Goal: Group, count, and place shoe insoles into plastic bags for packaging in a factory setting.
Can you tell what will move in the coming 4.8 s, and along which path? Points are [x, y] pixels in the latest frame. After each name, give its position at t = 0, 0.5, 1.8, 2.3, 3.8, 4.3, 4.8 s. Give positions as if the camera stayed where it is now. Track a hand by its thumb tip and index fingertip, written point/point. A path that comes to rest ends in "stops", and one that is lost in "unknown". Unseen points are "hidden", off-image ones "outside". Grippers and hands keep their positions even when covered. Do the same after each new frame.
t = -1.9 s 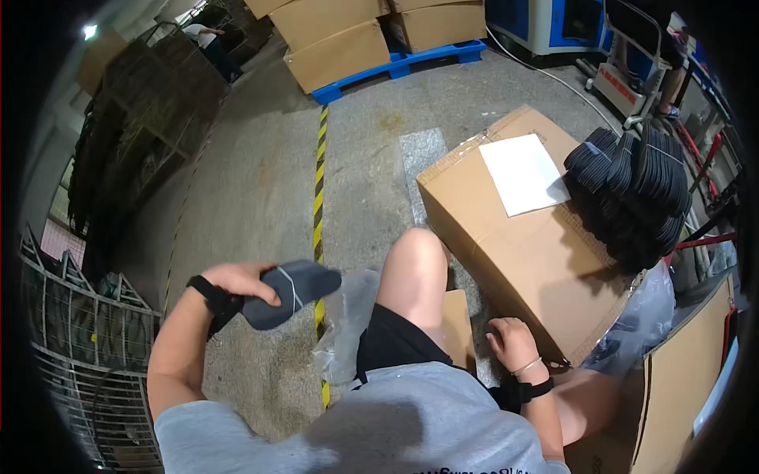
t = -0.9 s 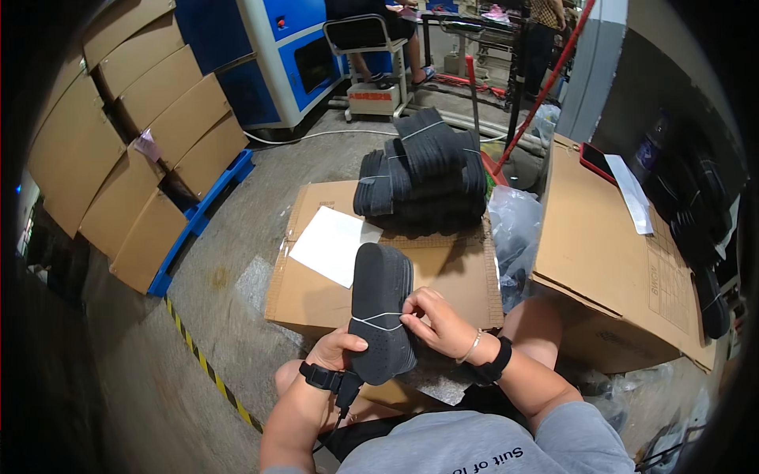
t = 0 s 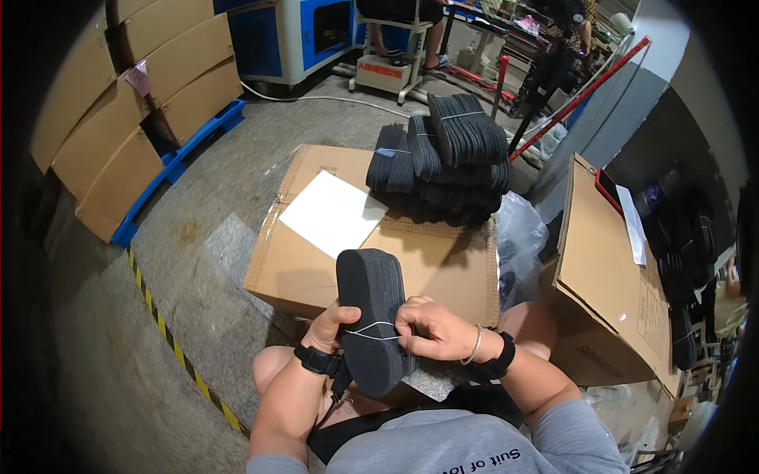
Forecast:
stack of grey insoles: [375, 320] [376, 305] [352, 278] [345, 265] [380, 309] [381, 300] [389, 316]
white rubber band: [375, 331] [382, 318] [351, 304] [341, 292] [392, 313] [406, 299] [401, 287]
left hand: [357, 310]/[382, 291] [368, 294]/[382, 275] [339, 259]/[346, 257] [327, 250]/[321, 244] [372, 308]/[375, 272] [384, 306]/[363, 258] [394, 322]/[390, 286]
right hand: [405, 341]/[410, 336] [401, 353]/[414, 342] [382, 368]/[375, 347] [369, 362]/[359, 331] [412, 279]/[421, 274] [426, 286]/[429, 260] [418, 256]/[427, 244]

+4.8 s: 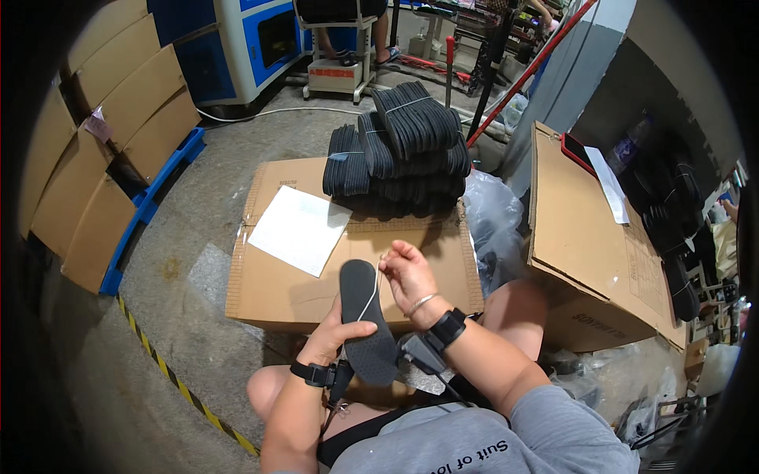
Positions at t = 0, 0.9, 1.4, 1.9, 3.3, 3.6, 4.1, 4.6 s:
stack of grey insoles: [366, 321] [384, 351] [359, 297] [363, 295] [342, 298] [335, 300] [341, 299] [310, 310]
stack of grey insoles: hidden hidden hidden hidden [421, 262] [432, 262] [443, 250] [443, 250]
white rubber band: [374, 290] [411, 227] [418, 228] [417, 224] hidden hidden hidden hidden
left hand: [371, 326]/[364, 291] [394, 359]/[387, 314] [359, 323]/[353, 260] [348, 305]/[352, 273] [330, 301]/[331, 292] [323, 302]/[326, 291] [329, 302]/[323, 288] [301, 315]/[294, 303]
right hand: [385, 256]/[393, 242] [411, 223]/[415, 210] [421, 238]/[421, 227] [380, 316]/[394, 282] [432, 276]/[435, 265] [448, 274]/[447, 266] [429, 268]/[434, 257] [347, 226]/[353, 235]

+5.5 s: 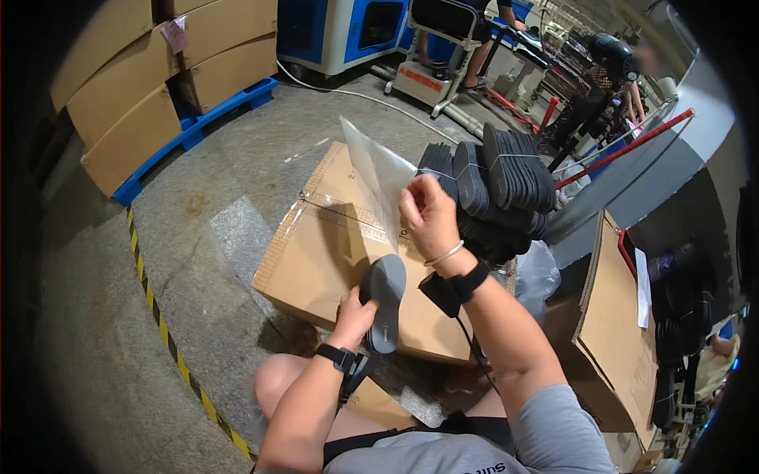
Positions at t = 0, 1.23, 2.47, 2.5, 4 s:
stack of grey insoles: [383, 302] [402, 301] stops
white sheet of label stickers: [379, 184] [478, 354] [482, 361] [483, 362] [485, 382]
left hand: [373, 304]/[368, 290] [396, 306]/[389, 283] [414, 348]/[386, 310] [415, 348]/[386, 310] [411, 370]/[404, 367]
right hand: [403, 195]/[409, 195] [543, 340]/[548, 340] [536, 339]/[534, 329] [536, 339]/[534, 329] [529, 352]/[533, 347]

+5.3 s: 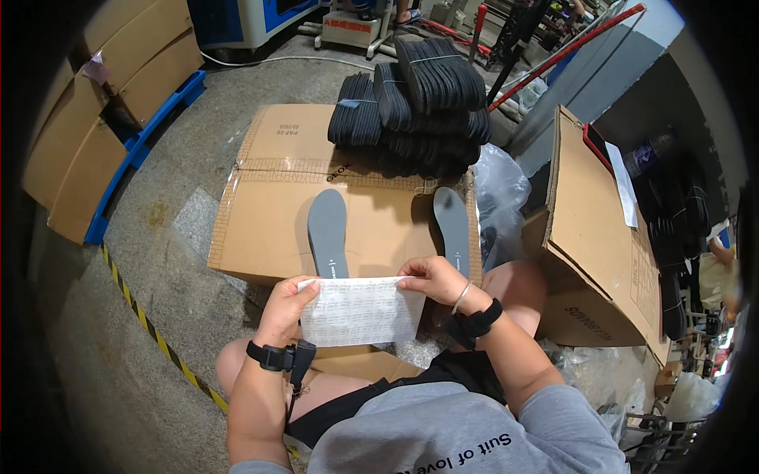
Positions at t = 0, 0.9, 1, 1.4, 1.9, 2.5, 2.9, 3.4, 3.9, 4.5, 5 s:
white sheet of label stickers: [361, 310] [366, 330] [367, 329] [368, 332] [377, 327] [365, 328] stops
single grey insole: [327, 233] [327, 233] [327, 233] [327, 233] [327, 233] [327, 233] [327, 233] [327, 233] [327, 233] [328, 236] [378, 224]
left hand: [320, 284]/[327, 286] [331, 309]/[344, 294] [332, 308]/[347, 294] [335, 307]/[349, 295] [339, 320]/[352, 294] [329, 328]/[342, 291] [331, 329]/[343, 288] [330, 326]/[342, 287] [330, 327]/[342, 287] [336, 319]/[341, 297] [337, 307]/[343, 302]
right hand: [397, 287]/[399, 283] [337, 301]/[332, 291] [340, 302]/[333, 291] [346, 305]/[337, 292] [341, 305]/[340, 297] [330, 265]/[336, 259] [328, 269]/[334, 266] [328, 271]/[330, 264] [329, 272]/[330, 264] [321, 263]/[332, 237] [369, 257]/[374, 241]

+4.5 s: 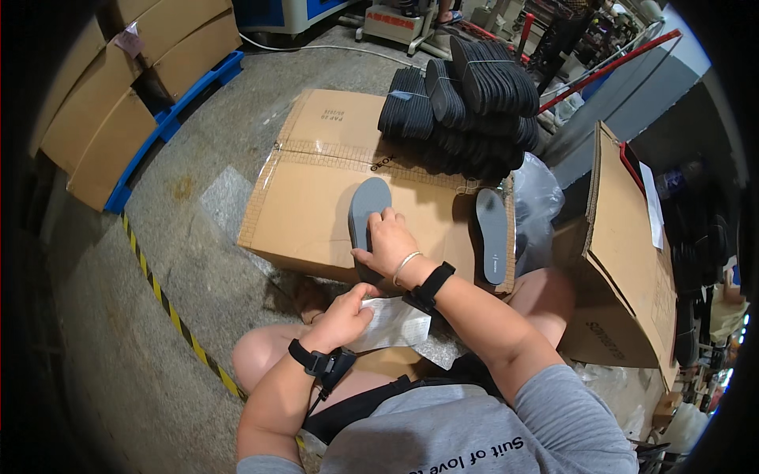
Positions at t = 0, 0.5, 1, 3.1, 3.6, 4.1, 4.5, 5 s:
single grey insole: [370, 225] [422, 219] [428, 220] [428, 220] [428, 220] hidden hidden hidden
single grey insole: hidden [369, 228] [369, 228] [369, 228] [381, 221] [435, 222] stops
left hand: [369, 310]/[376, 287] [371, 297]/[378, 293] [365, 287]/[379, 290] [373, 299]/[377, 278] [374, 298]/[374, 303] [366, 286]/[374, 287] [365, 285]/[378, 288] [373, 299]/[381, 287]
right hand: [359, 252]/[373, 226] [409, 250]/[416, 235] [386, 300]/[383, 291] [367, 255]/[372, 246] [375, 252]/[389, 231] [388, 296]/[389, 283] [386, 294]/[385, 286] [379, 254]/[383, 252]

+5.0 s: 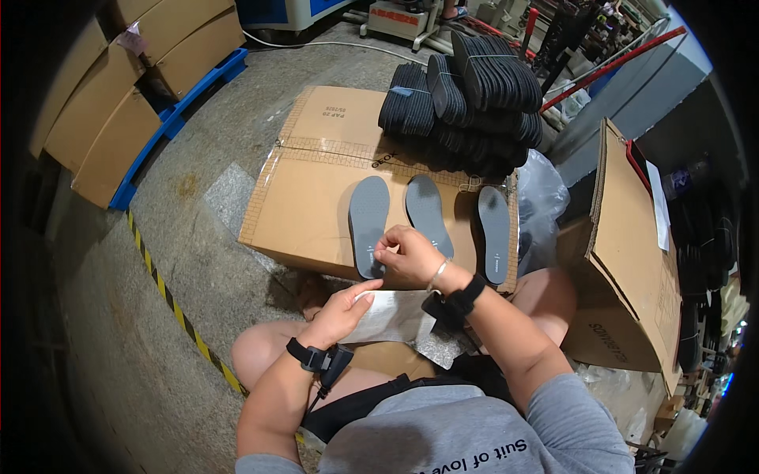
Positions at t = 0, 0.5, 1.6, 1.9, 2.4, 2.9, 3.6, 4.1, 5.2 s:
single grey insole: [369, 226] [369, 226] [383, 217] [431, 220] stops
single grey insole: hidden hidden hidden [368, 225] [368, 225] [368, 225] [368, 225] [369, 223] [430, 213]
left hand: [372, 297]/[381, 284] [372, 299]/[375, 281] [372, 296]/[382, 294] [364, 284]/[376, 284] [360, 281]/[374, 282] [368, 295]/[375, 281] [368, 296]/[372, 279] [368, 293]/[373, 276] [364, 287]/[368, 272]
right hand: [379, 252]/[383, 249] [367, 254]/[370, 251] [377, 244]/[391, 222] [400, 273]/[402, 259] [393, 292]/[389, 283] [370, 256]/[374, 252] [365, 255]/[367, 252] [362, 251]/[368, 240] [381, 288]/[383, 279]

